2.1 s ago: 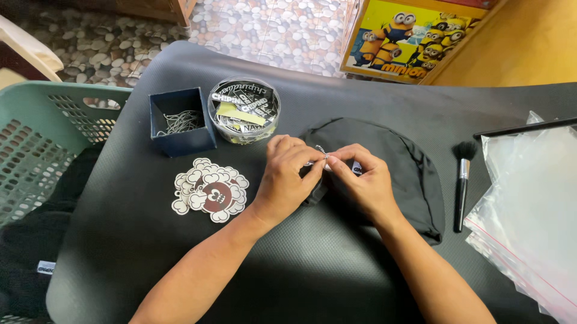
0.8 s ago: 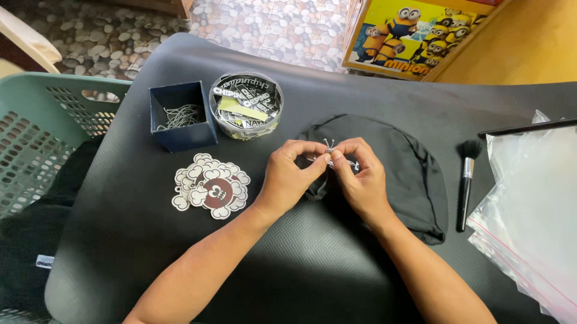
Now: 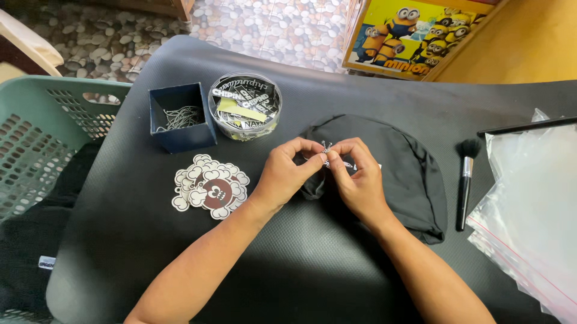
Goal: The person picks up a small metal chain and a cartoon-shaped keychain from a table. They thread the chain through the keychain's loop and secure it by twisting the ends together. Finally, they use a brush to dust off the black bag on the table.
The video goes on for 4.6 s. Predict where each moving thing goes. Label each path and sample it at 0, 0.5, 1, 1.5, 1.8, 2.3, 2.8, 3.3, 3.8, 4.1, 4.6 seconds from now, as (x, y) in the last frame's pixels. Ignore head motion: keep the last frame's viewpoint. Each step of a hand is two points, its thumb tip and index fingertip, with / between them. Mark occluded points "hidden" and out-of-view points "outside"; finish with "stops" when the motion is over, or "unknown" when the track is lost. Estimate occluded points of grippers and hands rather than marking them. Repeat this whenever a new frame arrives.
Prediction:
cartoon skull keychain tag: (326, 163) (323, 163) (324, 164) (321, 165) (323, 165) (307, 162) (307, 161) (324, 164) stops

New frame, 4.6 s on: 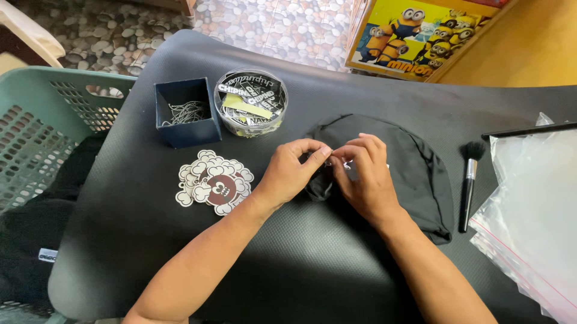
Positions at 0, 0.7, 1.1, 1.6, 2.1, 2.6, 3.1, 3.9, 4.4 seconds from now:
cartoon skull keychain tag: (328, 163) (319, 160) (327, 166) (336, 172) stops
left hand: (328, 149)/(331, 150) (336, 163)/(337, 156) (336, 168)/(336, 160) (338, 168)/(335, 163) (337, 168)/(335, 163) (337, 166)/(334, 162) (340, 163)/(337, 159) (335, 155)/(335, 159) (338, 158)/(335, 162)
right hand: (334, 157)/(336, 153) (340, 158)/(346, 157) (341, 161)/(343, 162) (342, 162)/(344, 164) (341, 162)/(343, 164) (342, 161)/(344, 163) (344, 162)/(346, 161) (342, 159)/(347, 160) (336, 162)/(332, 150)

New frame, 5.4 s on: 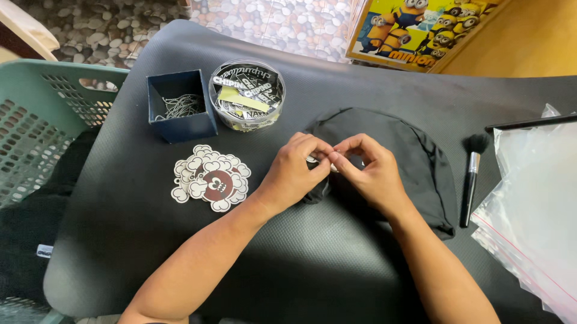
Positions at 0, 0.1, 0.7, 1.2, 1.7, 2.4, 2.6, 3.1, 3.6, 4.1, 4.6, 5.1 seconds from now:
left hand: (328, 159)/(331, 157) (329, 158)/(330, 156) (341, 163)/(340, 151) (345, 155)/(344, 151) (343, 154)/(341, 151) (339, 156)/(338, 156) (341, 157)/(341, 156) (345, 159)/(346, 158) (337, 156)/(338, 153) (338, 155)/(338, 152) (333, 150)/(334, 150) (330, 149)/(331, 150)
right hand: (332, 155)/(337, 147) (332, 152)/(335, 150) (363, 137)/(358, 141) (353, 147)/(348, 136) (355, 143)/(354, 140) (356, 149)/(360, 132) (349, 151)/(352, 149) (354, 147)/(361, 143) (381, 128)/(376, 119) (348, 149)/(348, 148) (354, 144)/(348, 140) (364, 141)/(360, 127)

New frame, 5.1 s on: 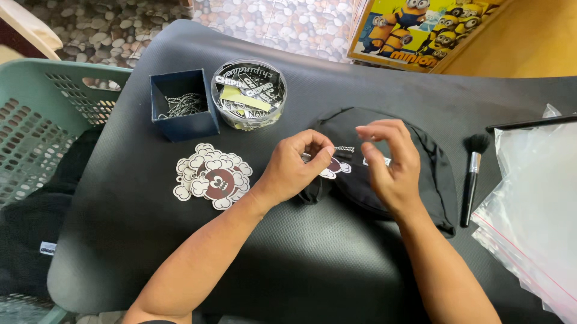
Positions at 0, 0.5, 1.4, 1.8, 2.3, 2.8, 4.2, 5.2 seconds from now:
small metal ball chain: (343, 148) (338, 150) hidden hidden hidden hidden (331, 141) (332, 144)
cartoon skull keychain tag: (333, 167) (333, 168) (334, 167) (333, 166) (331, 168) (330, 165) (327, 156) (329, 159)
right hand: (365, 140)/(360, 127) (342, 153)/(340, 148) (344, 154)/(341, 151) (340, 154)/(336, 148) (343, 161)/(343, 162) (349, 155)/(343, 158) (336, 154)/(333, 142) (333, 152)/(337, 144)

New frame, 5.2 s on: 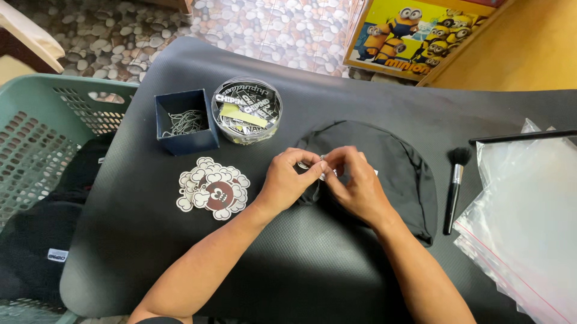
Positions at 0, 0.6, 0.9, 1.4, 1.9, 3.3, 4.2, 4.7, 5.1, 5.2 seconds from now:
right hand: (323, 167)/(327, 160) (329, 166)/(324, 160) (329, 167)/(328, 161) (329, 168)/(328, 157) (329, 164)/(330, 155) (330, 161)/(334, 154) (333, 161)/(335, 155) (333, 161)/(340, 156) (329, 165)/(335, 153) (328, 165)/(332, 155)

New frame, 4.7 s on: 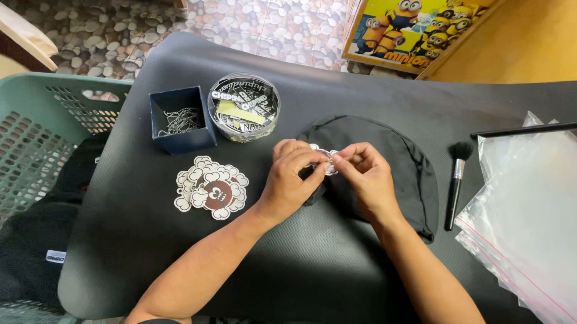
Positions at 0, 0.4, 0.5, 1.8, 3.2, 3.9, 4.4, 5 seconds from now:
cartoon skull keychain tag: (327, 162) (325, 166) (324, 166) (320, 163) (323, 163) (314, 166) stops

